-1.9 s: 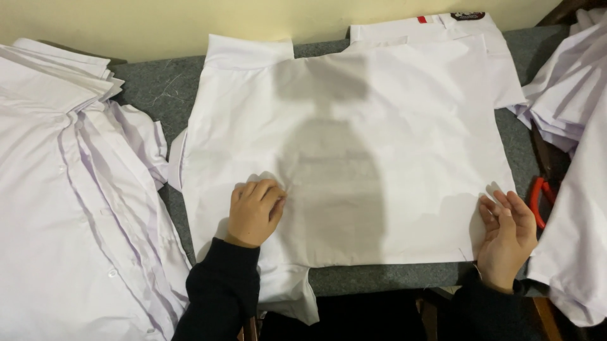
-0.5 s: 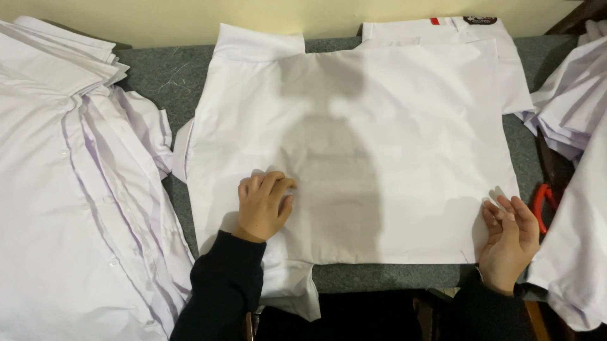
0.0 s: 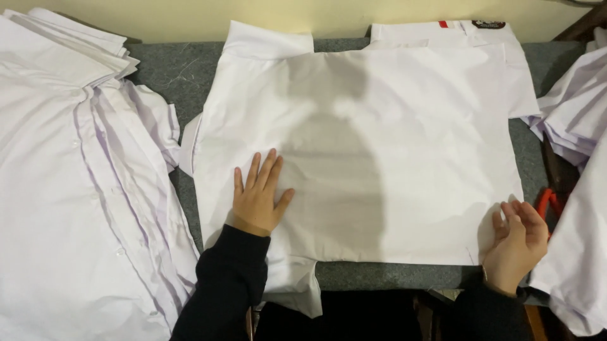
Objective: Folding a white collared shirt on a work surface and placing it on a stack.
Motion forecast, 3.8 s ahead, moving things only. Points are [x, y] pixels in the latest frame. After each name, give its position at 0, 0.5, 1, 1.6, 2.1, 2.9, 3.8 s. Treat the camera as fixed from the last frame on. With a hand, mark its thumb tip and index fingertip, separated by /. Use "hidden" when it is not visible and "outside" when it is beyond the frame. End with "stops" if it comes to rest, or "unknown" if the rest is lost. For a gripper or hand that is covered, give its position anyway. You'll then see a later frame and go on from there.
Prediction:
white collared shirt: [346, 158] [349, 161] [351, 165] [363, 169] [359, 164] [357, 159] [363, 176]
left hand: [292, 189]/[279, 158] [225, 191]/[211, 160] [206, 226]/[194, 240] [218, 229]/[201, 235] [212, 239]/[203, 242] [193, 263]/[201, 249] [202, 276]/[221, 262]
right hand: [516, 216]/[522, 208] [515, 217]/[527, 211] [540, 254]/[547, 249] [538, 254]/[541, 259] [539, 253]/[547, 247] [566, 271]/[538, 246] [571, 293]/[555, 276]

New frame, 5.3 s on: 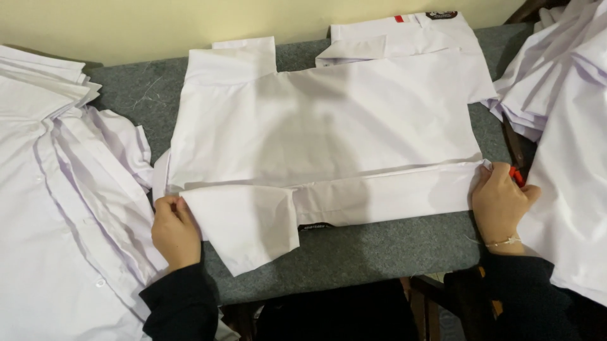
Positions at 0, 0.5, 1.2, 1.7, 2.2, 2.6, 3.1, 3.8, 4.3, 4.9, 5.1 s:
left hand: [179, 201]/[177, 203] [190, 219]/[175, 197] [199, 150]/[192, 161] [189, 200]/[178, 213] [188, 205]/[181, 218] [183, 214]/[178, 224] [192, 220]/[178, 222] [312, 217]/[298, 192] [308, 224]/[295, 191] [343, 208]/[339, 181] [335, 208]/[338, 182]
right hand: [490, 166]/[494, 179] [485, 167]/[498, 163] [429, 192]/[426, 168] [438, 175]/[434, 161] [441, 176]/[435, 162] [441, 176]/[437, 162] [435, 179]/[437, 159] [318, 234]/[317, 196] [332, 223]/[337, 186] [314, 222]/[318, 174] [334, 219]/[326, 174]

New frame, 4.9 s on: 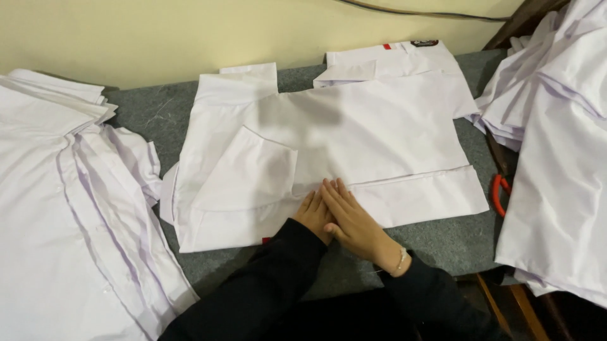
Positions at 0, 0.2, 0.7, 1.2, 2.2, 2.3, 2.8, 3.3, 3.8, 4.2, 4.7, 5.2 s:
left hand: [345, 220]/[341, 194] [337, 219]/[340, 194] [336, 223]/[337, 191] [336, 224]/[336, 192] [304, 230]/[297, 197] [281, 238]/[269, 205] [217, 241]/[202, 216] [193, 240]/[188, 241] [185, 235]/[179, 250] [178, 227]/[180, 242] [186, 236]/[178, 241] [183, 250]/[176, 248]
right hand: [319, 231]/[320, 187] [337, 226]/[328, 185] [374, 216]/[379, 177] [424, 197]/[437, 166] [427, 195]/[448, 165] stops

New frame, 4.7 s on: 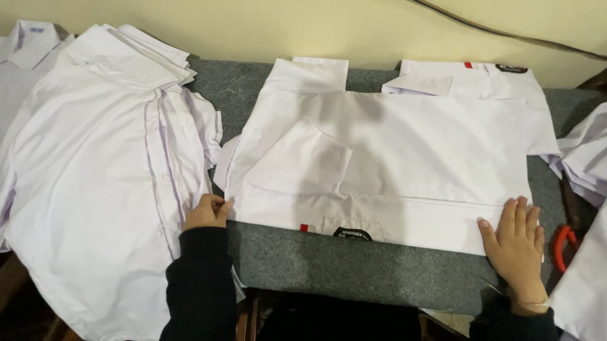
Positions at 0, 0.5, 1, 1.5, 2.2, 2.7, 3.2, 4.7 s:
left hand: [231, 202]/[222, 204] [225, 214]/[219, 210] [285, 209]/[281, 191] [282, 212]/[258, 184] [264, 178]/[254, 166] [307, 128]/[298, 122] [302, 122]/[294, 117] [281, 189]/[259, 167]
right hand: [482, 222]/[513, 201] [483, 222]/[512, 200] [483, 223]/[513, 201] [484, 222]/[514, 199] [466, 207]/[506, 176] [304, 148]/[290, 160] [336, 121]/[320, 122] [330, 110]/[310, 114]

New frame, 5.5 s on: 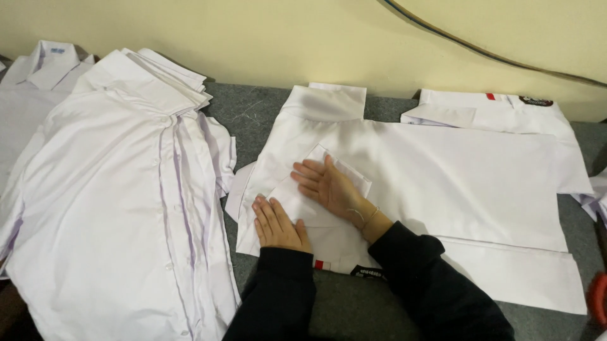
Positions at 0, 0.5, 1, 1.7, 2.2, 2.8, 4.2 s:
white collared shirt: [396, 197] [397, 196] [397, 204] [404, 197] [411, 199] [400, 200] [400, 198]
left hand: [302, 219]/[272, 199] [301, 221]/[272, 199] [300, 222]/[271, 200] [309, 169]/[302, 159] [286, 163]/[295, 167] [282, 214]/[285, 191] [268, 210]/[268, 202]
right hand: [331, 154]/[301, 161] [352, 142]/[327, 144] [387, 127]/[359, 126] [364, 197]/[372, 194] [364, 212]/[366, 201] [351, 248]/[342, 247] [359, 245]/[339, 241]

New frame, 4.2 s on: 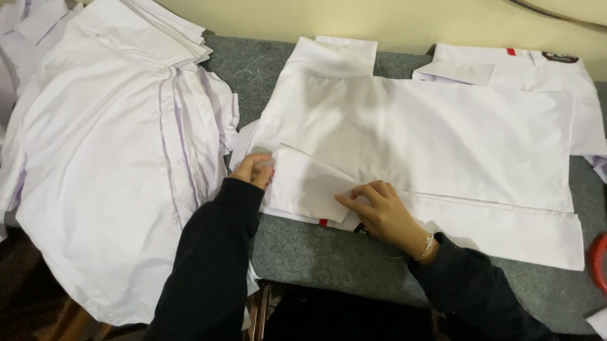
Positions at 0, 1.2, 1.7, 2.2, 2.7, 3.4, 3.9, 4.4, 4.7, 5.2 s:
left hand: [269, 169]/[268, 161] [282, 148]/[279, 138] [283, 149]/[278, 139] [284, 148]/[279, 140] [283, 149]/[279, 139] [321, 190]/[309, 156] [319, 187]/[294, 147] [279, 160]/[266, 135] [303, 188]/[303, 162] [301, 194]/[300, 165]
right hand: [359, 203]/[339, 199] [359, 190]/[361, 184] [363, 188]/[368, 186] [359, 196]/[359, 178] [362, 189]/[367, 189] [322, 215]/[329, 180] [325, 222]/[338, 184] [351, 208]/[345, 182] [315, 244]/[306, 204] [323, 257]/[312, 210]

